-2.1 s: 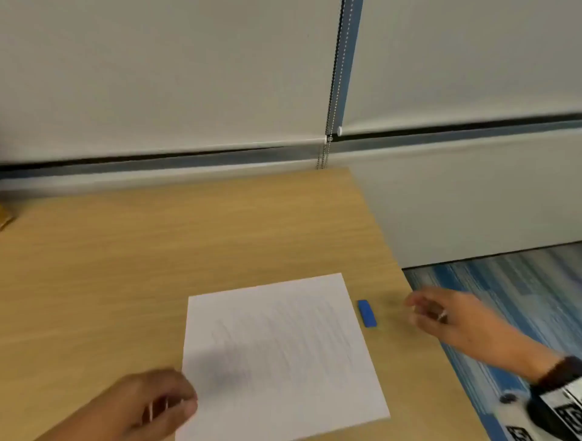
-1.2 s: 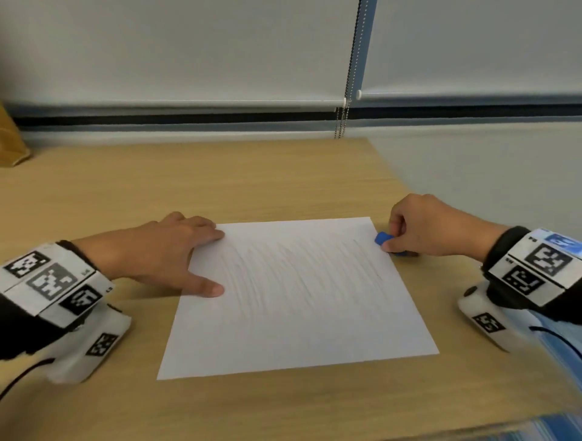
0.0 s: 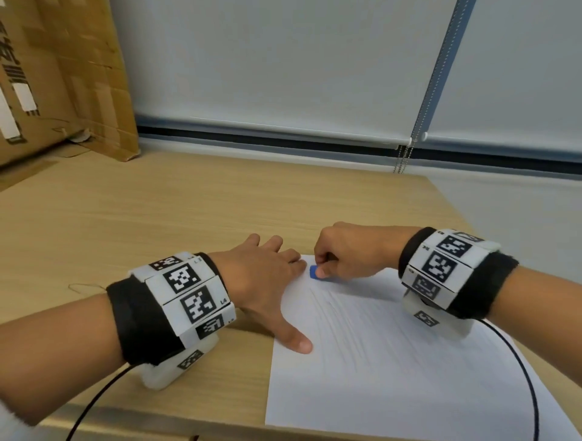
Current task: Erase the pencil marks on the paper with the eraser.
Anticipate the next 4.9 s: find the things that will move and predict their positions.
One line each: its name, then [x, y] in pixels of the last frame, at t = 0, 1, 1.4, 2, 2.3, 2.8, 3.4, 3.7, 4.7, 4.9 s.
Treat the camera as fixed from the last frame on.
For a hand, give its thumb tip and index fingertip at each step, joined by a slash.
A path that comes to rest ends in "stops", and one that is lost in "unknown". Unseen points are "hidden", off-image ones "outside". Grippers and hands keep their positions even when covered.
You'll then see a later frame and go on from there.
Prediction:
small blue eraser: [316, 272] [317, 299] [321, 329] [321, 336] [321, 344] [316, 287] [313, 285] [319, 302] [322, 291] [314, 268]
left hand: [309, 350]/[306, 265] [305, 357]/[305, 262] [304, 360]/[303, 262] [303, 362]/[304, 262] [302, 362]/[301, 259] [303, 362]/[300, 262] [304, 363]/[300, 261] [303, 361]/[298, 253] [299, 358]/[301, 256] [300, 358]/[302, 256]
right hand: [311, 274]/[332, 276] [311, 298]/[338, 299] [317, 327]/[347, 324] [315, 337]/[355, 334] [315, 344]/[355, 339] [313, 285]/[338, 289] [309, 283]/[331, 282] [318, 299]/[332, 299] [316, 290]/[335, 289] [306, 270]/[328, 272]

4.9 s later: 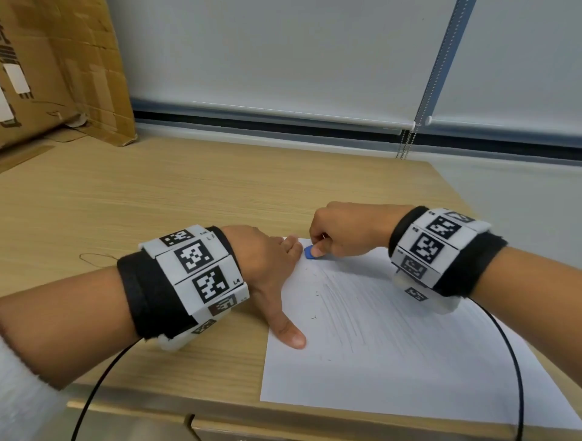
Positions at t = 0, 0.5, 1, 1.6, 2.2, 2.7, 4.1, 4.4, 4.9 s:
small blue eraser: [311, 252] [318, 275] [312, 256] [318, 282] [322, 269] [323, 255] [314, 313] [316, 333] [314, 266]
left hand: [295, 340]/[299, 240] [297, 340]/[298, 236] [295, 341]/[303, 241] [296, 343]/[306, 245] [296, 342]/[307, 243] [297, 343]/[311, 244] [297, 343]/[304, 244] [298, 344]/[304, 243] [298, 344]/[309, 245]
right hand: [304, 254]/[325, 257] [314, 271]/[333, 272] [307, 256]/[333, 260] [316, 280]/[335, 280] [316, 265]/[328, 262] [315, 257]/[326, 253] [308, 317]/[323, 310] [311, 333]/[325, 327] [310, 264]/[321, 260]

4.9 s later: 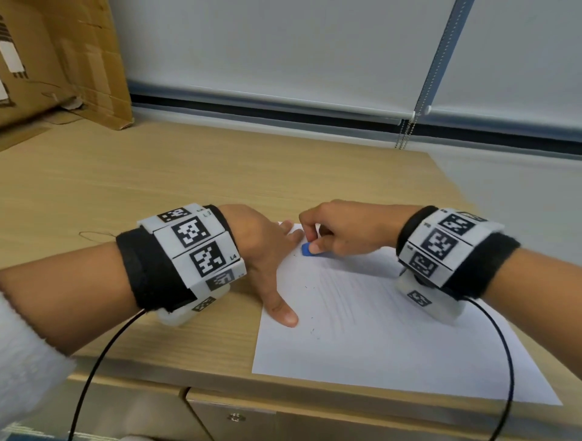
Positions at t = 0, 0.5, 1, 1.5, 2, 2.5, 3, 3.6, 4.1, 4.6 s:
small blue eraser: [308, 249] [318, 287] [316, 282] [312, 288] [320, 329] [318, 263] [317, 247] [321, 276] [315, 270] [334, 319]
right hand: [304, 248]/[315, 244] [312, 285]/[327, 278] [309, 281]/[321, 272] [305, 290]/[323, 283] [314, 332]/[329, 319] [312, 259]/[324, 255] [312, 243]/[319, 240] [317, 272]/[325, 267] [308, 268]/[317, 264] [327, 318]/[340, 311]

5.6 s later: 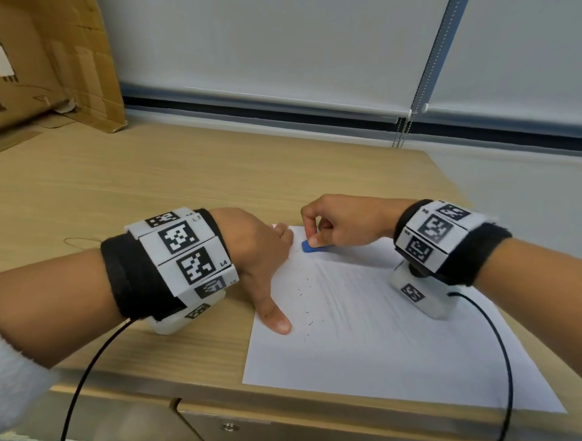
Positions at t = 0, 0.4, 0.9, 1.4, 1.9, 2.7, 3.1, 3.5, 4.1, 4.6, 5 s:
small blue eraser: [311, 246] [304, 245] [314, 268] [315, 266] [328, 305] [332, 341] [313, 238] [310, 253] [314, 256] [321, 265] [320, 256]
left hand: [282, 325]/[288, 227] [281, 327]/[286, 220] [279, 333]/[308, 242] [281, 330]/[312, 238] [280, 330]/[306, 234] [278, 331]/[300, 230] [282, 327]/[291, 228] [281, 328]/[298, 229] [280, 329]/[310, 235] stops
right hand: [305, 242]/[315, 239] [296, 243]/[306, 240] [307, 265]/[315, 260] [310, 265]/[321, 261] [320, 301]/[333, 296] [324, 334]/[341, 331] [308, 232]/[316, 232] [306, 250]/[317, 246] [307, 255]/[319, 251] [315, 262]/[324, 260] [312, 254]/[322, 251]

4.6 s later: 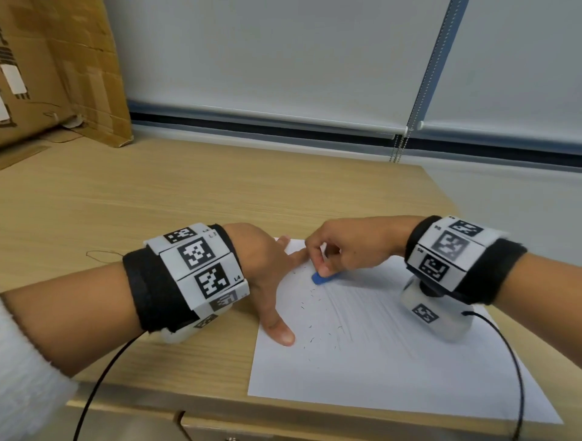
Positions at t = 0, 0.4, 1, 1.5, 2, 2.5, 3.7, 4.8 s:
small blue eraser: [322, 277] [321, 269] [320, 284] [340, 351] [340, 317] [322, 270] [343, 326] [347, 281]
left hand: [284, 342]/[311, 247] [282, 340]/[308, 247] [283, 342]/[313, 251] [280, 341]/[308, 248] [281, 340]/[307, 247] [282, 341]/[308, 246] [280, 341]/[307, 246] [286, 338]/[290, 240]
right hand: [316, 275]/[325, 273] [313, 267]/[323, 264] [313, 283]/[323, 281] [327, 343]/[342, 334] [332, 315]/[346, 312] [315, 270]/[328, 267] [334, 320]/[346, 315] [342, 282]/[344, 275]

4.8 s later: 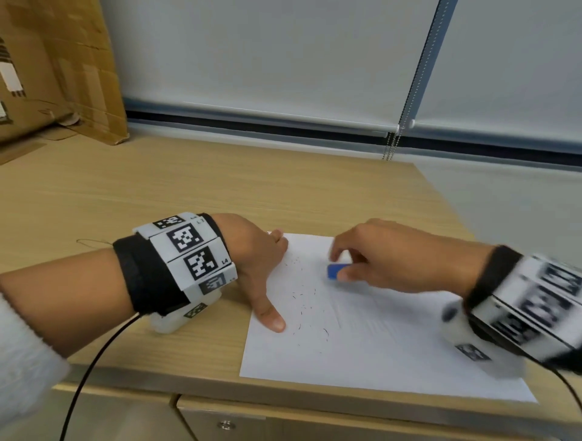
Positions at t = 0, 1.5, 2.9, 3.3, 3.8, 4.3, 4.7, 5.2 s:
small blue eraser: [336, 271] [415, 344] [356, 252] [313, 234] [323, 268] [315, 249] [313, 244] [311, 243]
left hand: [278, 325]/[283, 233] [298, 281]/[290, 235] [291, 321]/[299, 244] [297, 304]/[294, 247] stops
right hand: [332, 272]/[334, 265] [419, 328]/[413, 339] [350, 255]/[353, 259] [309, 238]/[312, 237] [321, 274]/[324, 270] [314, 254]/[321, 252] [314, 246]/[319, 244] [312, 246]/[314, 242]

